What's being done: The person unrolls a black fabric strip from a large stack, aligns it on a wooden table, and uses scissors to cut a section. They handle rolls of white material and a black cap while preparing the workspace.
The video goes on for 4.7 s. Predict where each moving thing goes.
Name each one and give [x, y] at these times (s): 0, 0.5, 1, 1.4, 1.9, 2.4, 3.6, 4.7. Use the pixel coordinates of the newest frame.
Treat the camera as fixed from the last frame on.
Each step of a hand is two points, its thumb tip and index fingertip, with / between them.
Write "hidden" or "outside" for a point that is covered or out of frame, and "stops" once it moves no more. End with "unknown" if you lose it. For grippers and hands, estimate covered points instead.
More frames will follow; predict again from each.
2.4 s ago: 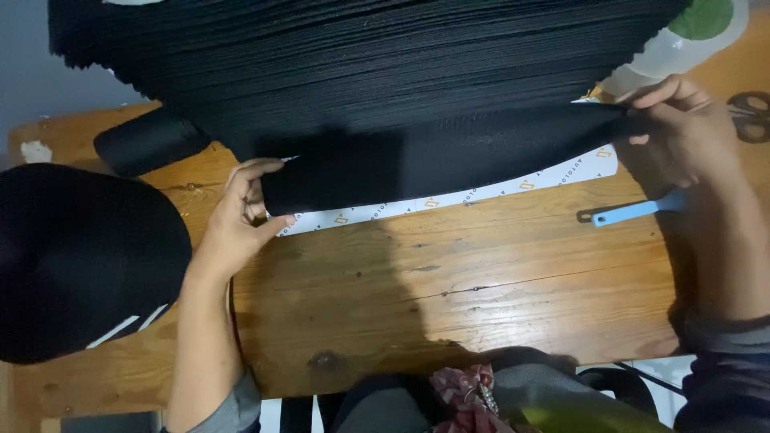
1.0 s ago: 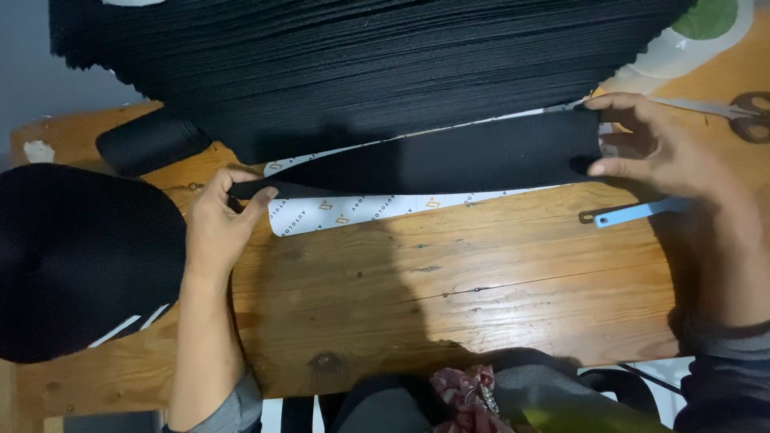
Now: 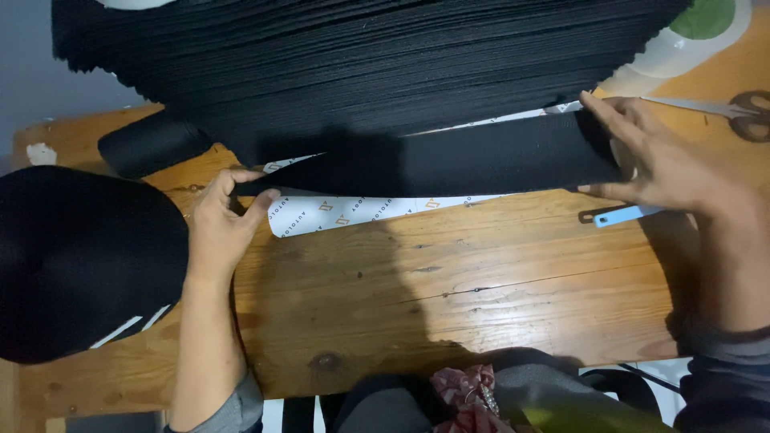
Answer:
black fabric strip: [427, 164] [426, 155] [422, 169] [421, 170] [422, 159] [418, 159] [420, 148] [424, 161]
left hand: [272, 191]/[259, 180] [271, 191]/[258, 176] [272, 192]/[258, 173] [273, 190]/[258, 173] [279, 203]/[263, 163] [281, 207]/[280, 199] [275, 189]/[275, 187] [273, 193]/[272, 186]
right hand: [590, 193]/[586, 94] [603, 163]/[598, 149] [591, 182]/[583, 181] [583, 176]/[581, 171] [600, 150]/[590, 152] [588, 169]/[582, 159] [585, 143]/[584, 140] [594, 163]/[584, 154]

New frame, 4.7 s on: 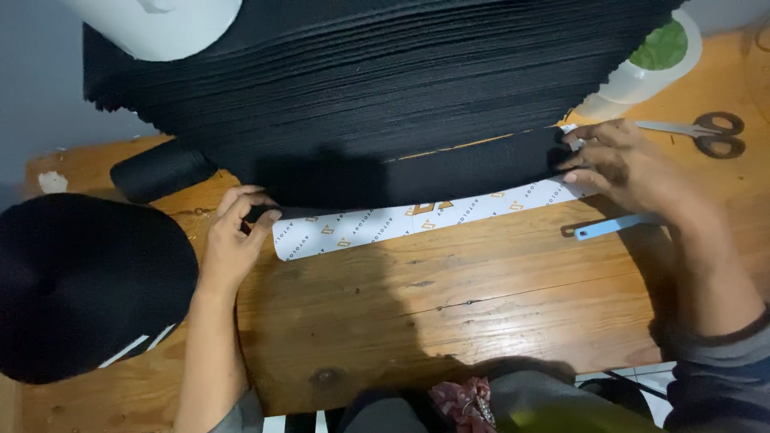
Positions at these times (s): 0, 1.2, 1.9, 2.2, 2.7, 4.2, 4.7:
left hand: [275, 212]/[274, 206] [281, 233]/[275, 224] [263, 210]/[264, 212] [262, 201]/[252, 220] [263, 202]/[256, 218] [278, 219]/[255, 182] [279, 220]/[250, 186]
right hand: [572, 178]/[563, 170] [572, 184]/[564, 162] [573, 153]/[571, 150] [569, 143]/[590, 156] [572, 141]/[584, 151] [564, 167]/[575, 128] [548, 168]/[541, 137]

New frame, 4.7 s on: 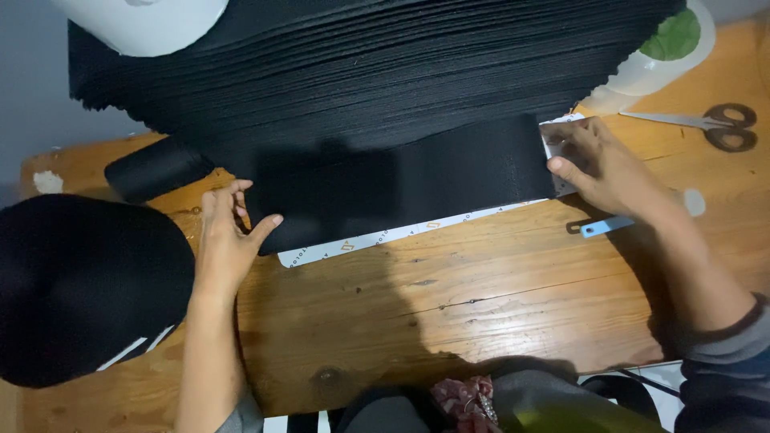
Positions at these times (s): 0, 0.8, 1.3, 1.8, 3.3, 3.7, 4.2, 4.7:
black fabric strip: [403, 185] [421, 198] [424, 189] [425, 184] [426, 180] [420, 179] stops
left hand: [277, 219]/[248, 184] [269, 212]/[253, 190] [264, 206]/[249, 196] [259, 203]/[244, 188] [271, 211]/[267, 196] [254, 198]/[248, 195] [256, 199]/[252, 200] [259, 202]/[257, 193]
right hand: [552, 164]/[545, 132] [563, 171]/[585, 143] [579, 155]/[587, 130] [587, 138]/[593, 138] [590, 137]/[591, 131] [581, 146]/[574, 134] [566, 179]/[549, 153] [576, 170]/[562, 144]

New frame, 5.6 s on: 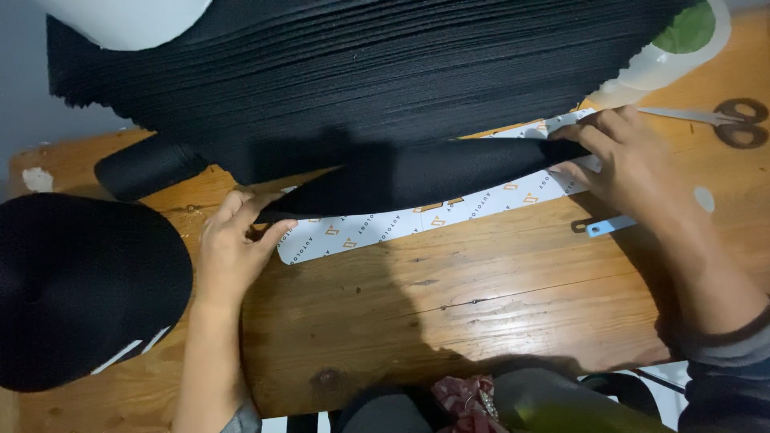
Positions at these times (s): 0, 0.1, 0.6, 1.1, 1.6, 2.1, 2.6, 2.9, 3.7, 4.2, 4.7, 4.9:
black fabric strip: [421, 176] [421, 181] [422, 192] [422, 183] stops
left hand: [293, 224]/[277, 196] [296, 224]/[279, 197] [309, 227]/[295, 208] [305, 218]/[293, 213] [320, 220]/[308, 198] [316, 214]/[317, 205] [313, 215]/[310, 218] [319, 233]/[306, 185] [312, 240]/[290, 180] [302, 276]/[293, 202] [297, 255]/[294, 216] [291, 239]/[280, 195]
right hand: [554, 163]/[554, 134] [561, 165]/[568, 138] [545, 175]/[550, 145] [532, 170]/[538, 154] [535, 170]/[519, 147] [530, 178]/[518, 155] [539, 157]/[531, 160] [538, 180]/[536, 126] [565, 182]/[569, 117] [579, 166]/[606, 135] [566, 175]/[585, 124] [571, 169]/[595, 110]

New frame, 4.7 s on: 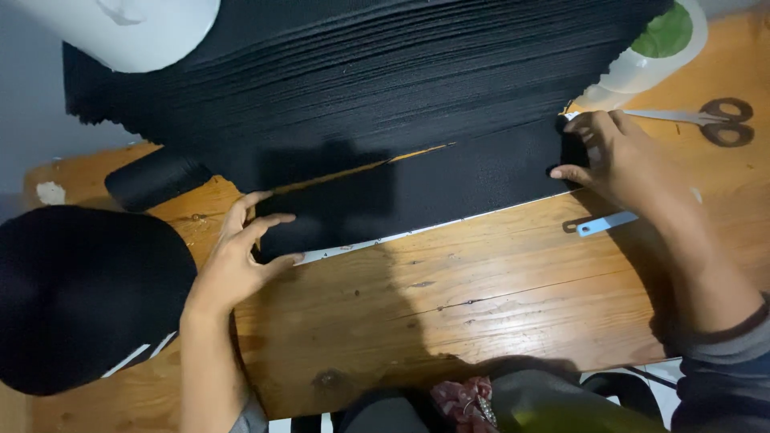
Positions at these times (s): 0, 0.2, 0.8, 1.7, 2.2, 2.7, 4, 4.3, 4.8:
wide white film roll: hidden hidden hidden outside [634, 33] [694, 135] [574, 304] stops
left hand: [298, 260]/[294, 222] [292, 244]/[282, 202] [288, 226]/[282, 198] [293, 245]/[293, 214] [292, 242]/[293, 212] [299, 240]/[294, 214] [281, 222]/[282, 215] [273, 218]/[277, 210] [273, 221]/[274, 213]
right hand: [557, 176]/[574, 128] [562, 171]/[583, 114] [571, 158]/[583, 111] unknown

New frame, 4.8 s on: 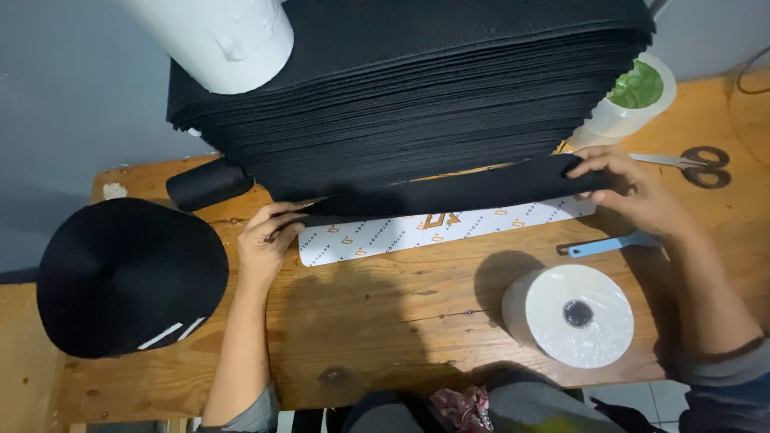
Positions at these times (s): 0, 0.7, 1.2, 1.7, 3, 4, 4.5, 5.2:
black fabric strip: [439, 196] [435, 201] [433, 197] [427, 198] [421, 201] [429, 180] [390, 41] [414, 1]
white film roll: [217, 36] [217, 36] [217, 36] [204, 18] [355, 306] [358, 300] stops
left hand: [303, 223]/[304, 216] [322, 235]/[316, 199] [271, 170]/[196, 110] outside [362, 361]/[325, 305] [227, 260]/[198, 216] [116, 124]/[82, 75] [167, 82]/[166, 50]
right hand: [588, 194]/[576, 175] [565, 200]/[558, 190] [560, 195]/[553, 185] [558, 196]/[553, 187] [567, 192]/[557, 181] [684, 158]/[671, 143] [653, 29]/[655, 14] [662, 12]/outside

